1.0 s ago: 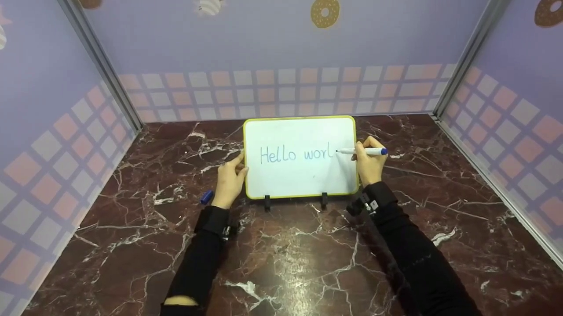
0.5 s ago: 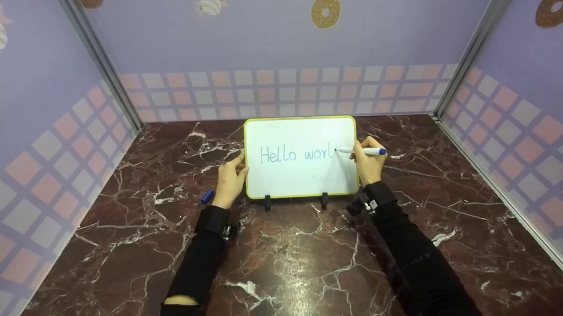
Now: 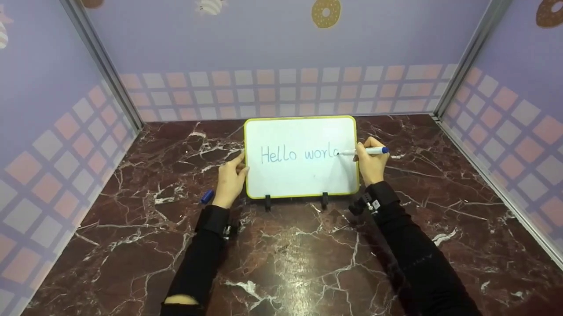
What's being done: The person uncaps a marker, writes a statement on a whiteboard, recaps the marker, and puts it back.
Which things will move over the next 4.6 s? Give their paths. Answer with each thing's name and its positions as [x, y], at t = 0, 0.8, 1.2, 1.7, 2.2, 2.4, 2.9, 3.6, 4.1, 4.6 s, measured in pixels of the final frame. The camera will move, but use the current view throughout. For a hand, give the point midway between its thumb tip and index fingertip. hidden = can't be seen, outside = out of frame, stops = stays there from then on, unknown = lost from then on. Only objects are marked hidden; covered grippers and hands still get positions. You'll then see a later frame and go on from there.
white marker with blue end: [364, 152] [364, 150] [367, 152] [371, 147] [371, 150] [371, 151] [373, 153] [382, 152] [388, 154] [386, 154]
left hand: [244, 156] [244, 155] [244, 155] [245, 155] [244, 156] [244, 155] [244, 155] [244, 156] [228, 163] [210, 187]
right hand: [358, 146] [359, 144] [363, 147] [366, 140] [366, 144] [367, 145] [368, 148] [378, 145] [384, 146] [383, 147]

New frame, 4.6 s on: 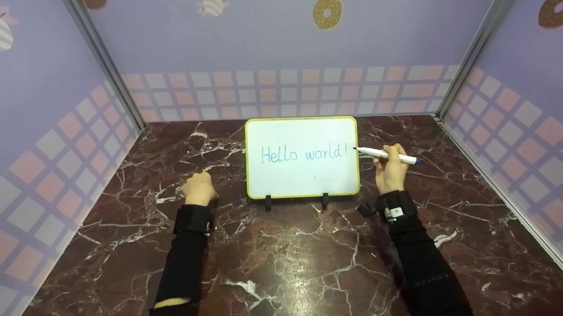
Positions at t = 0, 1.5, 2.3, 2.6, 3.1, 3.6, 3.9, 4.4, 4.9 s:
white marker with blue end: [387, 154] [337, 170] [333, 173] [333, 173] [332, 173] [319, 164] [317, 165] [318, 167] [341, 150]
blue marker cap: hidden [293, 174] [303, 177] [304, 177] [302, 176] [291, 168] [291, 168] [293, 170] [317, 146]
left hand: [211, 187] [293, 170] [303, 173] [304, 174] [302, 172] [291, 165] [291, 166] [293, 167] [269, 140]
right hand: [383, 148] [331, 163] [325, 166] [325, 166] [322, 163] [321, 156] [311, 163] [312, 163] [339, 147]

